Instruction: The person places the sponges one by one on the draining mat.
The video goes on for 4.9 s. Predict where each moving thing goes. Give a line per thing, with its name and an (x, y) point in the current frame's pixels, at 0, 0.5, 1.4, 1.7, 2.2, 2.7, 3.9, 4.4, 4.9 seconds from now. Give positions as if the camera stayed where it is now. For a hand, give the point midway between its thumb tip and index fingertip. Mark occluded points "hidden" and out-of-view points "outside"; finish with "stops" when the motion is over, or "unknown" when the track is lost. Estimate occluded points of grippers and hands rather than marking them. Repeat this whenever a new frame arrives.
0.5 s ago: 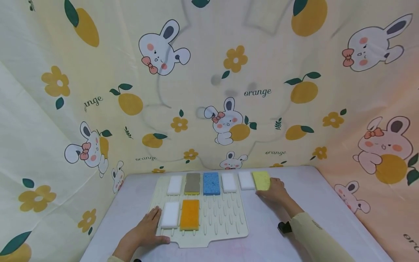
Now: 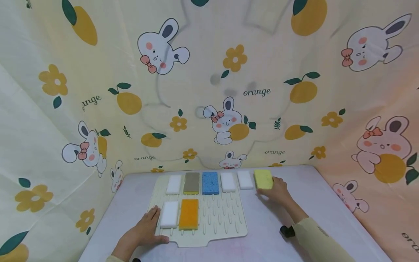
yellow sponge: (264, 179) (258, 180) (242, 191) (235, 196) (224, 203) (217, 207) (213, 211) stops
right hand: (269, 184) (264, 186) (248, 197) (241, 202) (230, 209) (223, 213) (220, 219) (219, 220) (224, 212)

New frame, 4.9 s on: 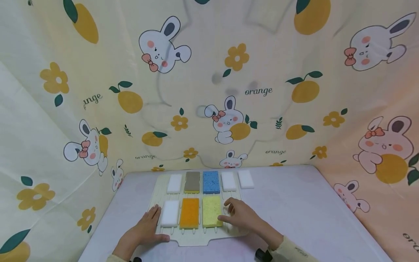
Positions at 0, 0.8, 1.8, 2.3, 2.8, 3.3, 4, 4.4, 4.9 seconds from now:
white sponge: (245, 178) (245, 178) (245, 178) (245, 179) (245, 179) (245, 180) (244, 186) (241, 194) (237, 203)
right hand: (225, 212) (241, 192) (250, 179) (249, 178) (249, 180) (250, 180) (249, 187) (246, 195) (241, 203)

